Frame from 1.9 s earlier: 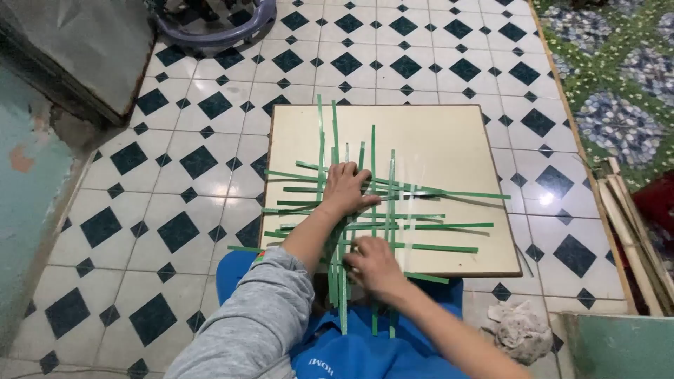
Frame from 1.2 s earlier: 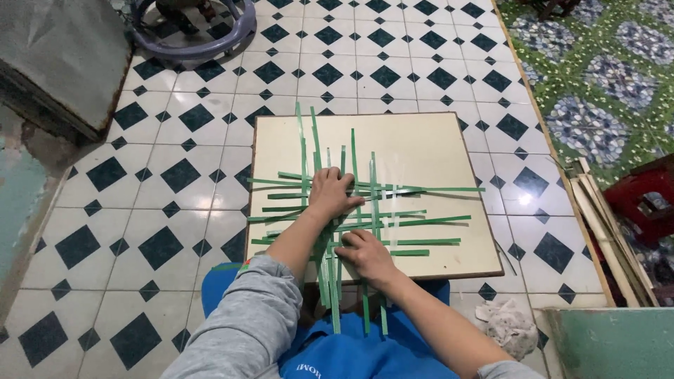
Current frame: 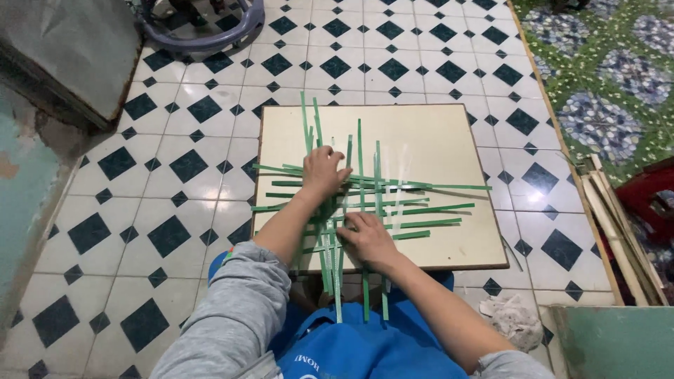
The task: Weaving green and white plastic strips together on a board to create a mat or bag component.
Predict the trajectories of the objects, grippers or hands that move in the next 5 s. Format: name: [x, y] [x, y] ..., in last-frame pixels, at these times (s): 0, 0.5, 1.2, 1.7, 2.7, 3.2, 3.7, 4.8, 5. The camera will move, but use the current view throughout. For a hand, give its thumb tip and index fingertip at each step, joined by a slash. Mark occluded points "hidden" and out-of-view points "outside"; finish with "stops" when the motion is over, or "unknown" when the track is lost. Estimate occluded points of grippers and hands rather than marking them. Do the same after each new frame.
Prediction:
long green plastic strip: [342, 243] [344, 238] [344, 238] [344, 238] [344, 238] [338, 240] [331, 237] [328, 242] [328, 242]
left hand: [350, 169]/[342, 158] [333, 180]/[329, 169] [364, 187]/[351, 169] [368, 187]/[353, 177] [359, 183]/[353, 171] [287, 248]/[281, 237] [309, 252]/[309, 238] [360, 218]/[351, 195] [345, 214]/[351, 198]
right hand: [345, 242]/[338, 231] [344, 242]/[335, 217] [339, 246]/[330, 225] [340, 242]/[330, 226] [335, 241]/[333, 225] [344, 236]/[335, 216] [342, 234]/[336, 214] [377, 198]/[380, 192] [379, 203]/[383, 200]

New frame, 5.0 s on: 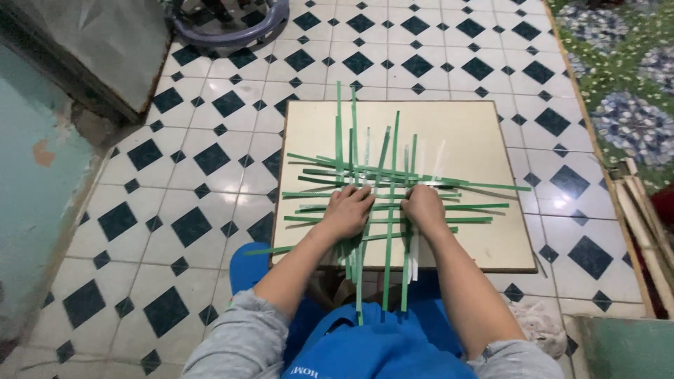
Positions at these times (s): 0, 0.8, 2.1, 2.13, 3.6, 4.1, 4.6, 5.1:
short green plastic strip: hidden hidden hidden hidden [404, 207] [402, 201] [395, 196] [398, 196]
left hand: [367, 213]/[374, 197] [375, 230]/[380, 200] [378, 231]/[376, 179] stops
right hand: [402, 204]/[407, 200] [403, 205]/[405, 197] [393, 181]/[392, 174] [393, 180]/[392, 175] [408, 203]/[408, 195] [407, 199]/[402, 207] [394, 211]/[394, 209] [388, 164]/[396, 162]

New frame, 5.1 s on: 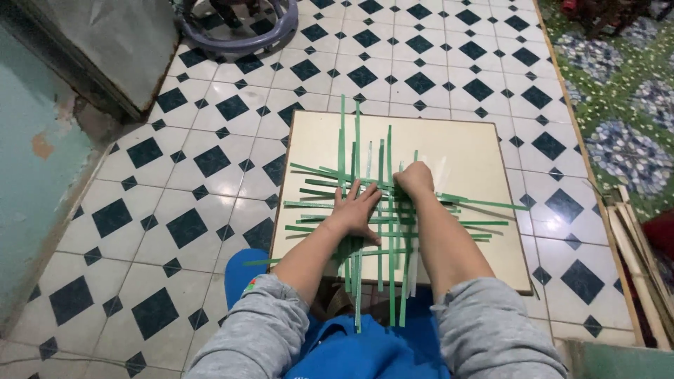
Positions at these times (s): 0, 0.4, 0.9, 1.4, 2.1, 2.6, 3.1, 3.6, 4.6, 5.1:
short green plastic strip: [403, 211] [404, 208] [406, 214] [404, 218] [404, 217] [405, 223] [452, 294] [382, 211] [374, 183] [374, 183]
left hand: [383, 245]/[381, 193] [383, 243]/[381, 192] [384, 245]/[381, 192] [386, 245]/[382, 193] [386, 245]/[382, 193] [387, 245]/[383, 193] [386, 246]/[385, 191] [384, 206]/[374, 187] [376, 209]/[379, 191] [378, 210]/[379, 191]
right hand: [395, 179]/[403, 177] [402, 181]/[404, 179] [406, 181]/[413, 176] [397, 238]/[405, 236] [400, 239]/[405, 245] [399, 245]/[407, 234] [451, 304]/[449, 304] [383, 233]/[378, 236] [412, 213]/[407, 205] [404, 214]/[401, 207]

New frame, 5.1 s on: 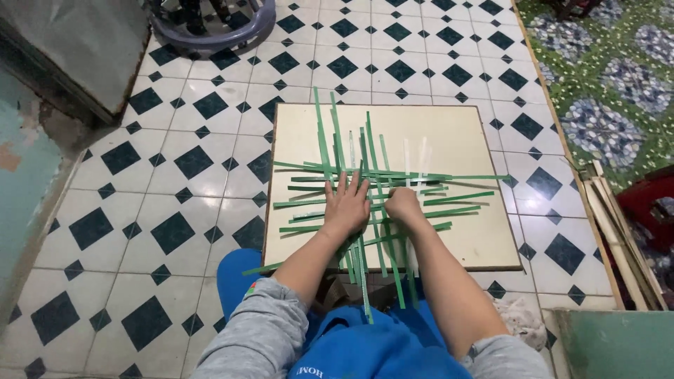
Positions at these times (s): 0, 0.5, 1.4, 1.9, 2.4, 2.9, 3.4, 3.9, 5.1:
white plastic strip: [418, 200] [418, 200] [418, 200] [421, 197] [420, 212] [421, 208] [420, 208] [413, 206] [413, 214]
white plastic strip: [422, 195] [422, 195] [422, 195] [420, 189] [419, 196] [419, 196] [418, 195] [411, 197] [403, 199]
right hand: [393, 204]/[390, 197] [407, 200]/[410, 206] [393, 191]/[395, 182] [419, 188]/[418, 184] [423, 216]/[429, 206] [417, 206]/[423, 202] [411, 202]/[413, 197] [413, 204]/[414, 195] [404, 204]/[406, 194]

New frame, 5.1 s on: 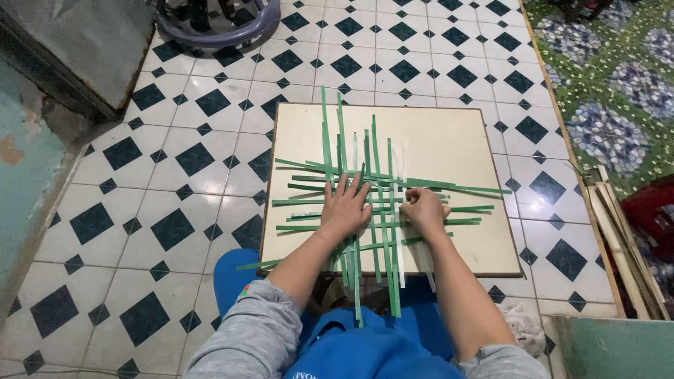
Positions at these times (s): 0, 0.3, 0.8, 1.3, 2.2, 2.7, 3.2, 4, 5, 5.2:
short green plastic strip: [362, 177] [362, 177] [362, 177] [378, 185] [407, 201] [365, 186] [373, 188] [373, 189] hidden hidden
white plastic strip: [413, 217] [412, 222] [412, 222] [416, 222] [417, 219] [417, 220] [431, 229] stops
white plastic strip: [402, 202] [410, 204] [410, 204] [410, 204] [410, 204] [415, 204] [419, 206] [426, 209] [421, 206] [420, 207]
left hand: [371, 206]/[368, 186] [370, 206]/[369, 186] [362, 203]/[367, 184] [400, 232]/[408, 207] [406, 226]/[410, 214] [373, 216]/[371, 195] [382, 221]/[378, 196] stops
right hand: [403, 207]/[406, 196] [437, 195]/[440, 182] [410, 220]/[415, 213] [415, 225]/[420, 211] [424, 188]/[422, 181] [407, 179]/[412, 182] [413, 177]/[419, 183] [414, 186]/[420, 173] [419, 216]/[422, 205] [418, 215]/[416, 205]

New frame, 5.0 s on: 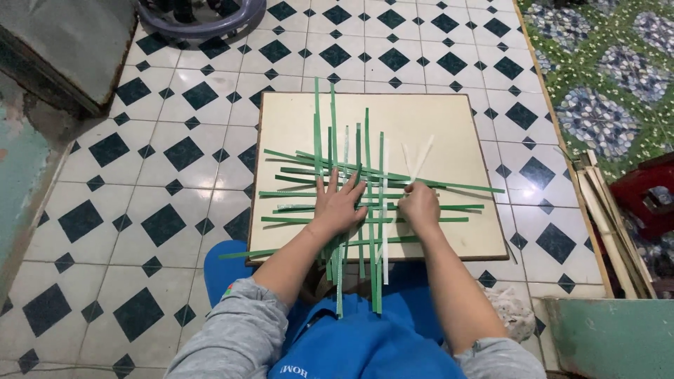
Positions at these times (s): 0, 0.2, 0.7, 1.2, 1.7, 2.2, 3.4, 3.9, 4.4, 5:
short green plastic strip: hidden hidden hidden [379, 185] [487, 241] [437, 219] stops
white plastic strip: [419, 213] [420, 213] [418, 203] [418, 203] [418, 203] [418, 203] [402, 198] [415, 196] stops
left hand: [366, 209]/[364, 184] [366, 208]/[365, 183] [364, 202]/[359, 178] [373, 187]/[382, 162] [361, 216]/[350, 190] [357, 213]/[346, 188] unknown
right hand: [406, 202]/[409, 192] [405, 201]/[403, 192] [400, 226]/[398, 220] [370, 216]/[375, 187] [484, 248]/[487, 233] [459, 219]/[460, 211] [401, 218]/[405, 213] [390, 218]/[396, 212] [410, 150]/[425, 158] [433, 172]/[426, 171]

